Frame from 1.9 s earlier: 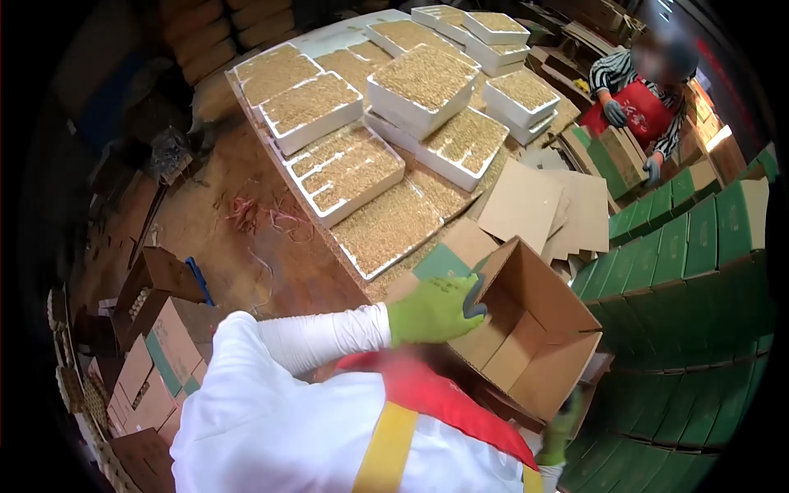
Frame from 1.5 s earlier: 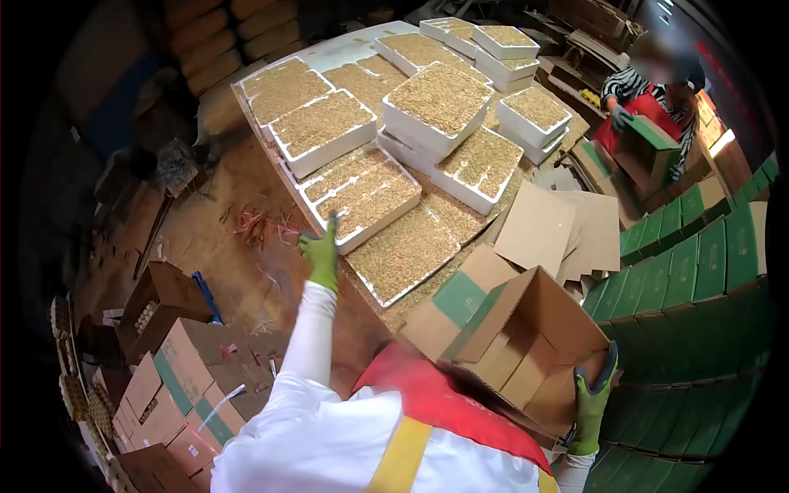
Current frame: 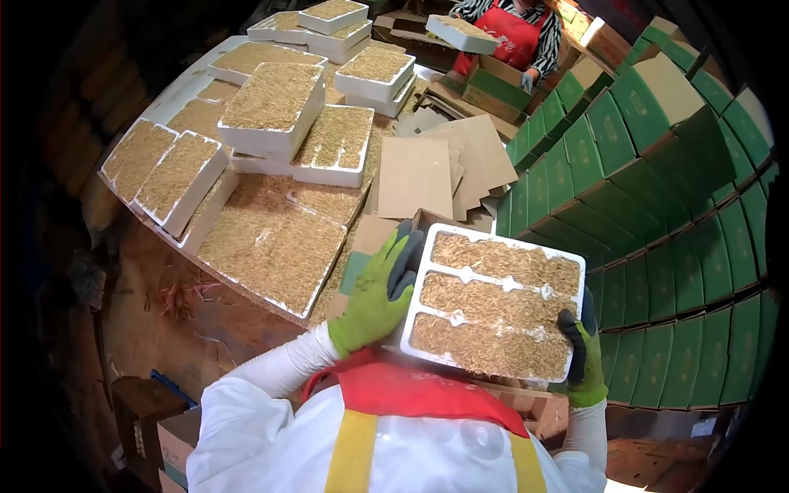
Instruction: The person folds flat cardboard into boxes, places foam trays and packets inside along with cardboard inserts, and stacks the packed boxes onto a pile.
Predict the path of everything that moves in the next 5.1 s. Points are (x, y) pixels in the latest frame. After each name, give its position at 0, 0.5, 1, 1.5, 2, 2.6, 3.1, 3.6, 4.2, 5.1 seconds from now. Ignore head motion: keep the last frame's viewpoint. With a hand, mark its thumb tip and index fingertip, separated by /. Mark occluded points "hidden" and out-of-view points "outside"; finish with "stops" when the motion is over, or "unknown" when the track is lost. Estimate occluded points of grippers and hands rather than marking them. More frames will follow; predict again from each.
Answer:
green and brown cardboard box: (475, 308) (475, 308) (475, 308) (475, 308) (475, 308) (475, 308) (456, 297) (491, 221) (690, 111) (677, 91)
white foam tray with husks: (496, 304) (451, 302) (448, 304) (448, 304) (448, 304) (448, 304) hidden hidden hidden hidden
cardboard insert sheet: (414, 177) (414, 177) (424, 168) (440, 154) (453, 177) (496, 276) (460, 304) (493, 207) hidden hidden
green and brown cardboard box: (367, 265) (367, 265) (367, 265) (367, 265) (367, 265) (367, 265) (367, 265) (367, 265) (367, 265) (435, 293)
left hand: (413, 283)/(414, 240) (383, 232)/(378, 211) (410, 196)/(387, 175) (401, 169)/(395, 148) (391, 219)/(398, 186) (450, 327)/(469, 322) (394, 294)/(386, 251) (423, 238)/(420, 216) (669, 47)/(663, 61) (372, 335)/(347, 295)
right hand: (565, 315)/(570, 284) (493, 312)/(510, 316) (601, 311)/(603, 300) (555, 333)/(570, 327) (552, 334)/(567, 329) (540, 311)/(552, 292) (503, 321)/(522, 293) (586, 252)/(577, 216) (702, 174)/(706, 169) (504, 356)/(525, 343)

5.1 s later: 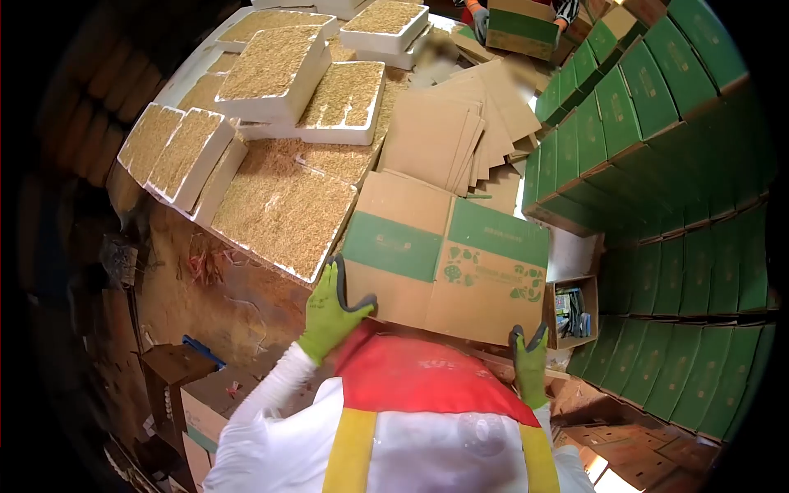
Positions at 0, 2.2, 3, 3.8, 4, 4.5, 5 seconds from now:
green and brown cardboard box: (441, 261) (488, 230) (501, 261) (481, 264) (483, 261) (485, 260) (481, 281)
white foam tray with husks: (286, 216) (286, 216) (286, 216) (286, 216) (286, 216) (279, 217) (382, 124)
left hand: (371, 305)/(345, 262) (430, 208)/(450, 196) (467, 260)/(439, 194) (383, 253)/(371, 229) (288, 247)/(265, 267) (280, 242)/(281, 239) (276, 155)/(295, 135)
right hand: (518, 335)/(543, 321) (512, 291)/(503, 248) (601, 254)/(559, 268) (534, 267)/(570, 230) (535, 266)/(569, 228) (536, 265)/(573, 231) (553, 264)/(567, 232)

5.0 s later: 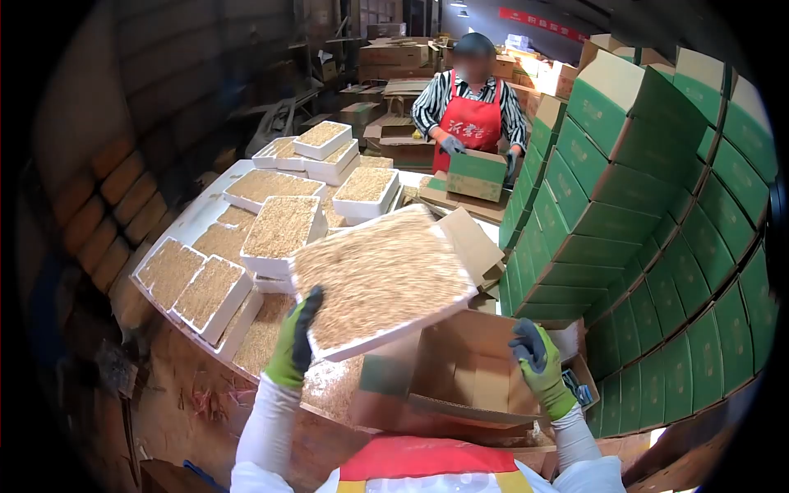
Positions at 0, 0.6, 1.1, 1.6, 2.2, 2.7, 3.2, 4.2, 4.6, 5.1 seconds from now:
green and brown cardboard box: (475, 367) (475, 367) (475, 367) (475, 367) (475, 367) (475, 367) (475, 367) (475, 367) (469, 375) (482, 253)
white foam tray with husks: (382, 281) (491, 357) (469, 378) (464, 389) (464, 389) (464, 389) (464, 389) hidden hidden hidden
cardboard insert sheet: (413, 280) (413, 280) (413, 280) (413, 280) (420, 277) (431, 279) (488, 267) (493, 374) (472, 380) (462, 251)
small packet: hidden hidden hidden hidden hidden (589, 390) (504, 370) hidden hidden hidden
left hand: (313, 303)/(322, 290) (423, 352)/(424, 322) (399, 367)/(398, 341) (411, 293)/(381, 271) (413, 294)/(393, 277) (409, 281)/(401, 267) (444, 310)/(467, 285) (446, 389)/(461, 367) (443, 398)/(439, 368) (419, 286)/(424, 285)
right hand: (520, 349)/(525, 323) (564, 369)/(562, 348) (518, 378)/(525, 369) (579, 347)/(581, 344) (573, 387)/(586, 375) (585, 390)/(600, 385) (525, 372)/(527, 360) (583, 378)/(596, 358) (496, 388)/(513, 366) (565, 271)/(567, 238)

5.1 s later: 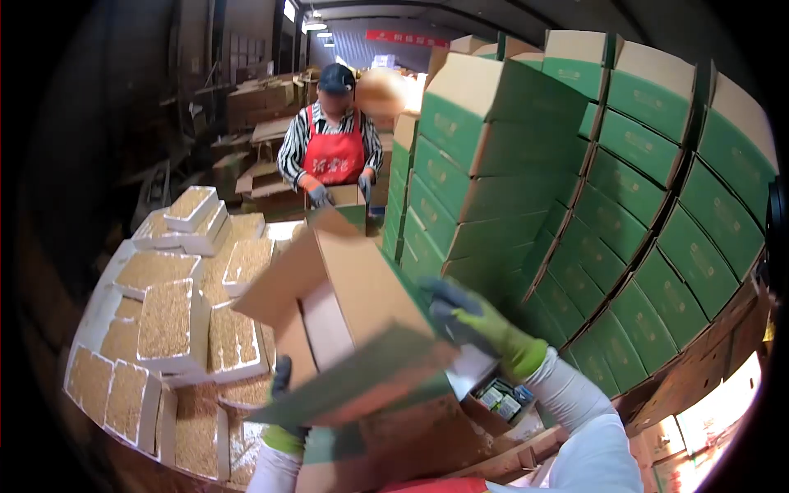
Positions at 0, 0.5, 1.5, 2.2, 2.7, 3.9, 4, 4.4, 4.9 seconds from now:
green and brown cardboard box: (345, 320) (495, 55) (492, 68) (467, 62) (467, 62) (467, 62) (467, 62) hidden hidden
green and brown cardboard box: (388, 431) (388, 431) (388, 431) (356, 433) (343, 410) (355, 419) (365, 422) (370, 426) (367, 408)
left hand: (298, 364)/(307, 355) (436, 26)/(448, 52) (321, 367)/(324, 357) outside/(293, 459) (343, 434)/(336, 416) (332, 428)/(331, 411) (330, 428)/(325, 411) (327, 440)/(303, 422) (330, 441)/(291, 417)
right hand: (440, 317)/(436, 277) (556, 118)/(553, 109) (573, 123)/(567, 123) (466, 428)/(478, 409) (391, 361)/(386, 349) (399, 381)/(371, 348) (371, 333)/(357, 299) (394, 390)/(381, 361) (446, 377)/(432, 361)

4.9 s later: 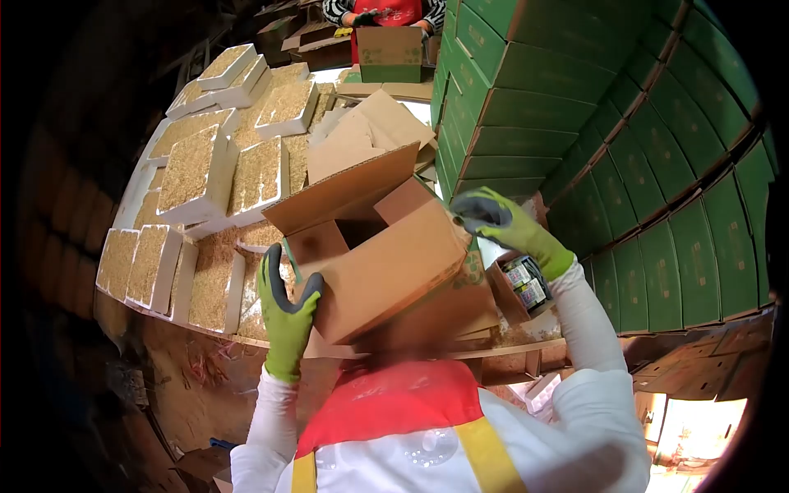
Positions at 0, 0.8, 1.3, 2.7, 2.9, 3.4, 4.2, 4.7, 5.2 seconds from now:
green and brown cardboard box: (370, 246) (381, 242) (367, 247) (348, 269) (334, 277) (337, 273) (349, 273) stops
white foam tray with husks: (190, 170) (190, 170) (190, 170) (190, 170) (192, 169) (226, 160) (315, 254) (341, 275) (355, 280)
cardboard insert sheet: (343, 160) (343, 160) (343, 160) (343, 160) (343, 160) (343, 160) (343, 160) (343, 160) (342, 179)
left hand: (320, 281)/(283, 249) (341, 300)/(338, 277) (317, 247)/(288, 194) (289, 255)/(278, 256) (283, 257)/(274, 256) (282, 253)/(275, 242) (268, 258)/(269, 240) (267, 231)/(272, 221) (328, 199)/(303, 180)
right hand: (470, 227)/(458, 203) (468, 280)/(459, 247) (396, 203)/(407, 157) (207, 187)/(225, 185) (204, 181)/(217, 192) (242, 141)/(256, 138) (364, 221)/(378, 207) (381, 262)/(405, 250) (428, 226)/(448, 215)

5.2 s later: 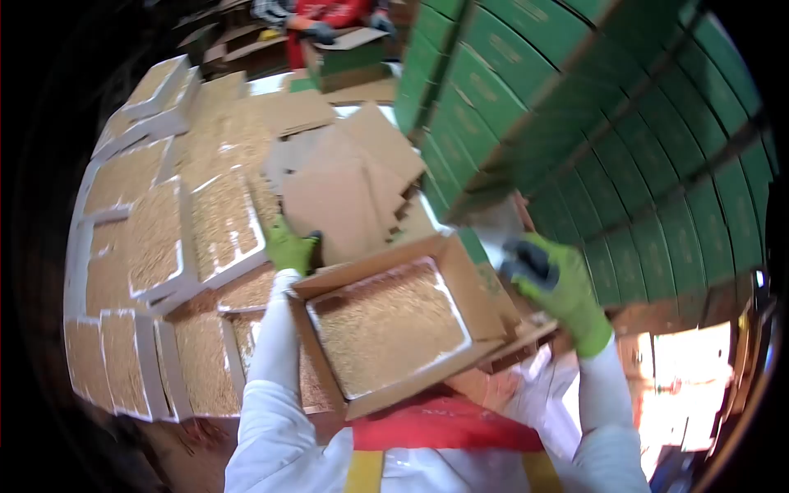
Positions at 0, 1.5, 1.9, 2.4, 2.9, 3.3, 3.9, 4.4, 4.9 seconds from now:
cardboard insert sheet: (330, 210) (301, 163) (293, 178) (398, 325) (403, 336) (384, 327) hidden hidden hidden
left hand: (315, 234)/(281, 217) (258, 172)/(259, 163) (249, 195)/(248, 178) (418, 378)/(426, 356) (337, 372)/(325, 341) (341, 348)/(315, 327) unknown
right hand: (508, 272)/(515, 254) (542, 255)/(549, 243) (550, 261)/(555, 254) (505, 289)/(510, 270) (469, 306)/(461, 283) (433, 302)/(437, 266) unknown

